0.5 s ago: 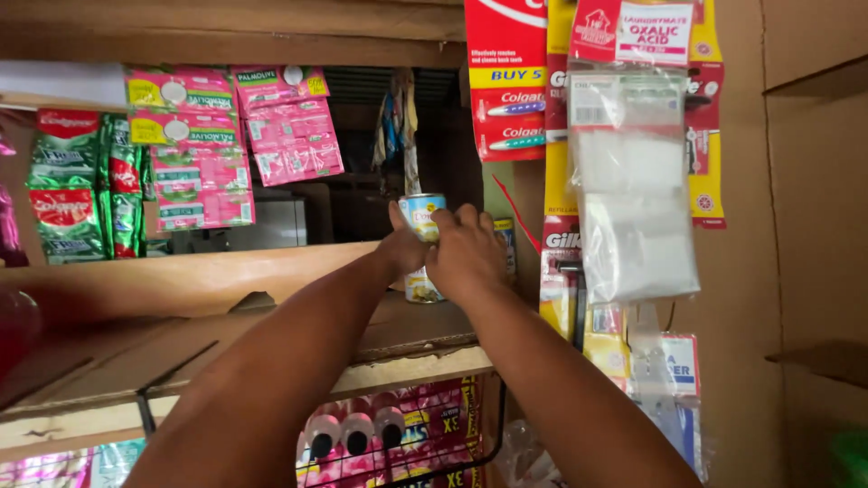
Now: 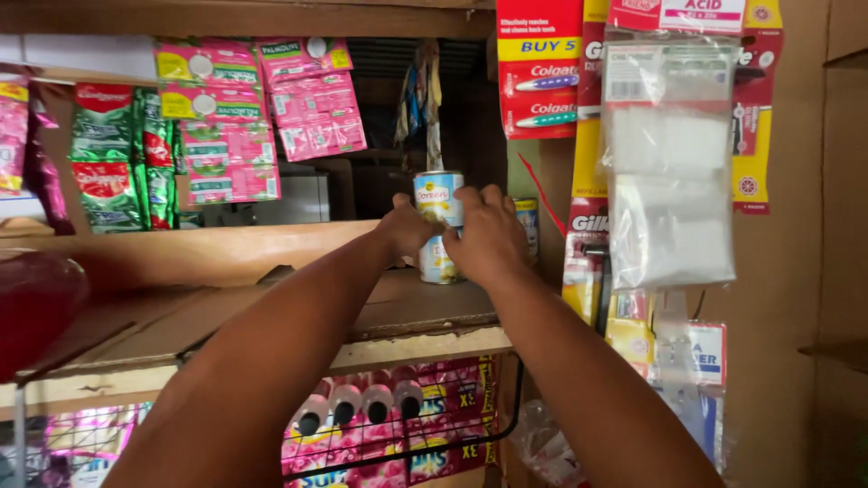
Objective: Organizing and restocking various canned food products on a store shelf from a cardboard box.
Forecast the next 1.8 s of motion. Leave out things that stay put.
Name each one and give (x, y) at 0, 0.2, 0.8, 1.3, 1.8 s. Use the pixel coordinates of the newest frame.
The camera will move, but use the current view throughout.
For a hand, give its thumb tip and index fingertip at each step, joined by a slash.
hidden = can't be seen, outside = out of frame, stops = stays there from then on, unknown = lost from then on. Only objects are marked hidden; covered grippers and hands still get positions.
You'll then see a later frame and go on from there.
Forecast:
light blue Doreen milk can: (438, 199) (431, 203) (428, 208) (405, 195) (474, 279)
light blue Doreen milk can: (439, 258) (434, 261) (433, 272) (408, 271) (429, 360)
left hand: (447, 230)/(398, 204) (452, 237)/(396, 198) (452, 250)/(407, 212) (432, 252)/(376, 176) (463, 368)/(422, 274)
right hand: (449, 233)/(458, 194) (444, 235)/(456, 198) (428, 231)/(459, 180) (393, 210)/(438, 153) (488, 267)/(501, 248)

